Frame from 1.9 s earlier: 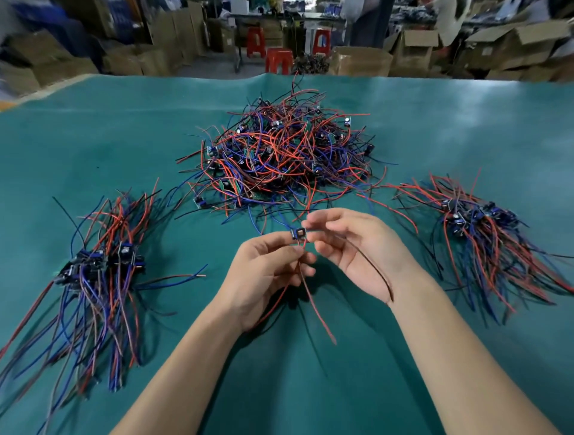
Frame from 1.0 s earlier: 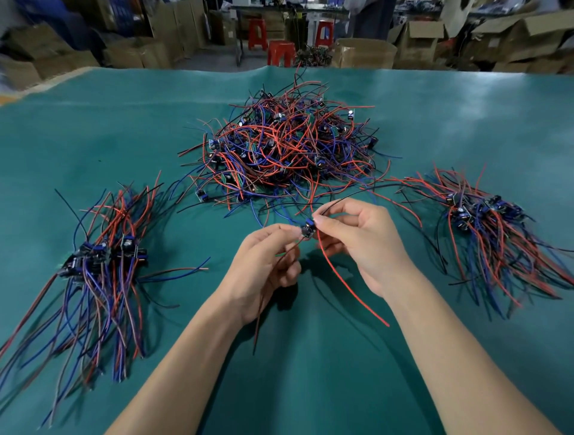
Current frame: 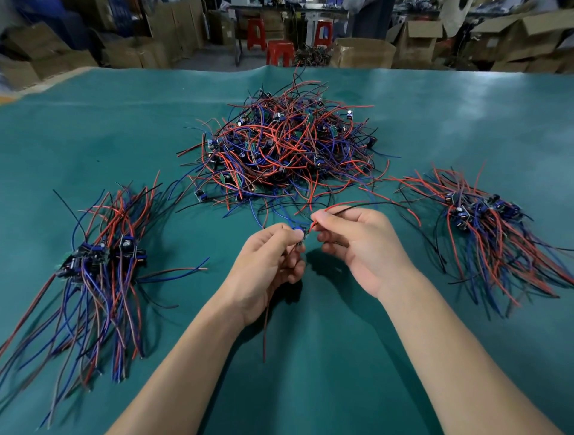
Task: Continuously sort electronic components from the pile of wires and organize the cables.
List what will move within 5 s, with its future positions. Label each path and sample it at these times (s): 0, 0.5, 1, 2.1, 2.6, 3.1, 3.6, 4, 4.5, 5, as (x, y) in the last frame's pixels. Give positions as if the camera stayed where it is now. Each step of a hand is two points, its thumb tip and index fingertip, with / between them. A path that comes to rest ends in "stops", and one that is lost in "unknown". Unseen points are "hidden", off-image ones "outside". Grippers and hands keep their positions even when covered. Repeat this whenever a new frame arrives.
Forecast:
small circuit module with wires: (201, 196) (201, 196) (201, 196) (201, 196) (240, 163) (315, 102) (295, 224) (309, 238) (314, 237) (319, 250)
left hand: (302, 235)/(293, 247) (309, 240)/(304, 252) (300, 242)/(310, 240) (292, 242)/(296, 239) (290, 250)/(297, 247) (293, 246)/(299, 243) (296, 226)/(310, 233) (312, 239)/(319, 251) (320, 239)/(325, 259) (321, 243)/(328, 263)
right hand: (317, 217)/(316, 219) (388, 192)/(391, 191) (297, 224)/(298, 228) (288, 183)/(285, 188) (212, 196)/(197, 191) (319, 95)/(322, 75) (306, 236)/(297, 218) (306, 223)/(303, 227) (310, 236)/(311, 239) (339, 218)/(339, 216)

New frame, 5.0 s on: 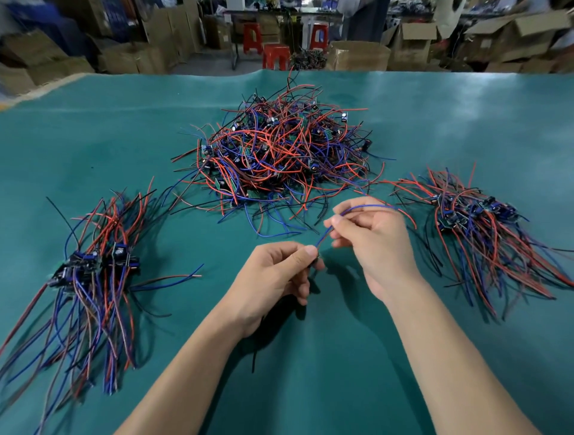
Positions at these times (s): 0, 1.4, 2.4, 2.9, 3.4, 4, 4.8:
small circuit module with wires: (313, 256) (354, 207) hidden hidden hidden hidden hidden
small circuit module with wires: hidden hidden hidden hidden (354, 131) (303, 238) (299, 241)
left hand: (315, 248)/(323, 269) (321, 263)/(330, 270) (299, 256)/(311, 259) (302, 256)/(311, 261) (299, 256)/(310, 254) (303, 242)/(310, 232) (300, 246)/(303, 260)
right hand: (334, 222)/(334, 221) (357, 196)/(352, 195) (262, 187)/(254, 192) (246, 195)/(250, 186) (357, 129)/(353, 129) (303, 235)/(298, 231) (306, 224)/(308, 226)

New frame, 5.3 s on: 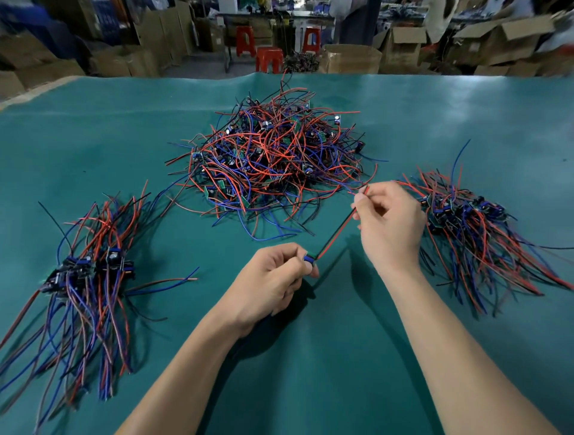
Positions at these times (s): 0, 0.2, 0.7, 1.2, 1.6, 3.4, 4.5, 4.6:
small circuit module with wires: (309, 259) (310, 262) (292, 237) (297, 233) (325, 215) hidden hidden hidden
small circuit module with wires: hidden hidden hidden hidden hidden (252, 103) (292, 241) (291, 239)
left hand: (307, 265)/(311, 275) (308, 267)/(315, 278) (292, 251)/(303, 245) (299, 246)/(296, 256) (309, 261)/(315, 274) (297, 264)/(310, 264) (299, 247)/(307, 244) (299, 246)/(304, 245)
right hand: (360, 194)/(359, 197) (375, 189)/(370, 196) (299, 227)/(298, 232) (292, 242)/(301, 237) (323, 203)/(333, 207) (241, 112)/(245, 98) (290, 230)/(290, 227) (293, 230)/(291, 229)

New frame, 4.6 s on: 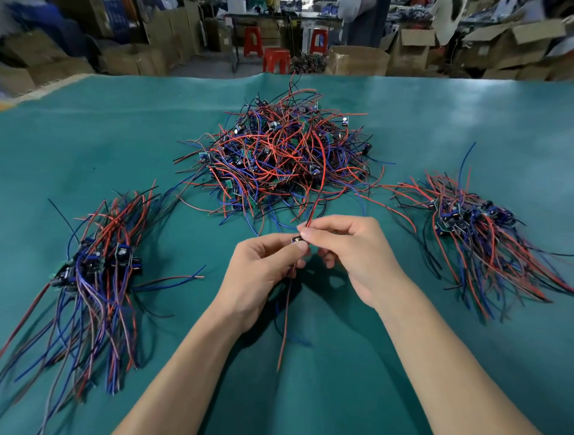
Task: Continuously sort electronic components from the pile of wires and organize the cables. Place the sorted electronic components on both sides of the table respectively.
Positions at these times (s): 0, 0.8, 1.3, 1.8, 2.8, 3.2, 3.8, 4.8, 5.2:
small circuit module with wires: (299, 239) (319, 266) (324, 271) (301, 248) (375, 181) (159, 186) hidden hidden hidden
left hand: (306, 247)/(312, 246) (327, 272)/(326, 287) (335, 281)/(331, 292) (300, 263)/(315, 253) (328, 276)/(340, 287) (310, 287)/(323, 279) (316, 280)/(330, 288) (293, 232)/(303, 240) (302, 250)/(298, 232)
right hand: (300, 230)/(299, 229) (349, 202)/(350, 207) (390, 196)/(382, 202) (345, 212)/(339, 213) (373, 174)/(379, 181) (130, 171)/(153, 200) (259, 207)/(256, 192) (304, 237)/(294, 228) (304, 229)/(312, 219)

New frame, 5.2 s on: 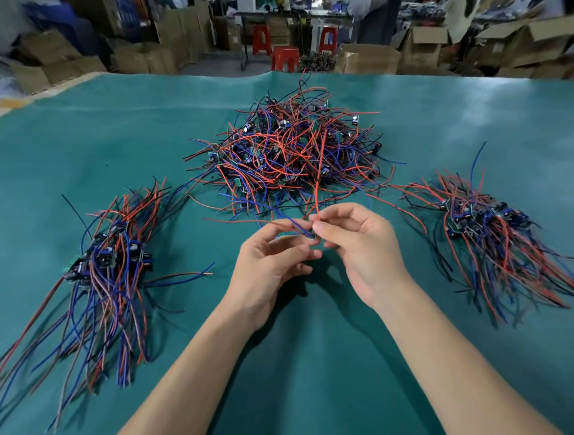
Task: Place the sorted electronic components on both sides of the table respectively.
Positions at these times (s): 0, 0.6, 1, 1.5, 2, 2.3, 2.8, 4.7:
small circuit module with wires: (313, 233) (315, 244) (316, 243) (327, 254) (313, 245) (325, 255) (322, 247) hidden
left hand: (311, 248)/(308, 230) (313, 235)/(315, 242) (324, 249)/(316, 252) (333, 260)/(320, 266) (320, 252)/(319, 251) (329, 261)/(325, 264) (323, 261)/(325, 253) (320, 276)/(325, 277)
right hand: (313, 228)/(322, 217) (317, 233)/(317, 215) (327, 217)/(329, 221) (375, 200)/(378, 202) (318, 228)/(317, 239) (372, 207)/(369, 216) (428, 187)/(396, 199) (218, 183)/(224, 182)

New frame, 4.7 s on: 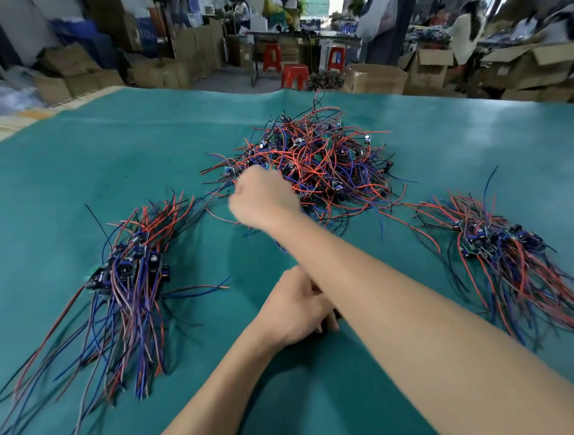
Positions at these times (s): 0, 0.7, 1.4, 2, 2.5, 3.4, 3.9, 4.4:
small circuit module with wires: hidden hidden (380, 222) (352, 241) (319, 252) (339, 276) (348, 285) (327, 254)
left hand: (335, 293)/(340, 294) (333, 290)/(345, 296) (325, 279)/(333, 266) (329, 250)/(348, 257) (317, 247)/(332, 261) (347, 273)/(336, 295) (358, 284)/(347, 306) (327, 266)/(342, 256)
right hand: (237, 198)/(241, 197) (297, 213)/(307, 203) (376, 224)/(374, 210) (338, 250)/(345, 220) (328, 242)/(331, 218) (346, 233)/(351, 238) (396, 219)/(398, 221) (334, 241)/(333, 247)

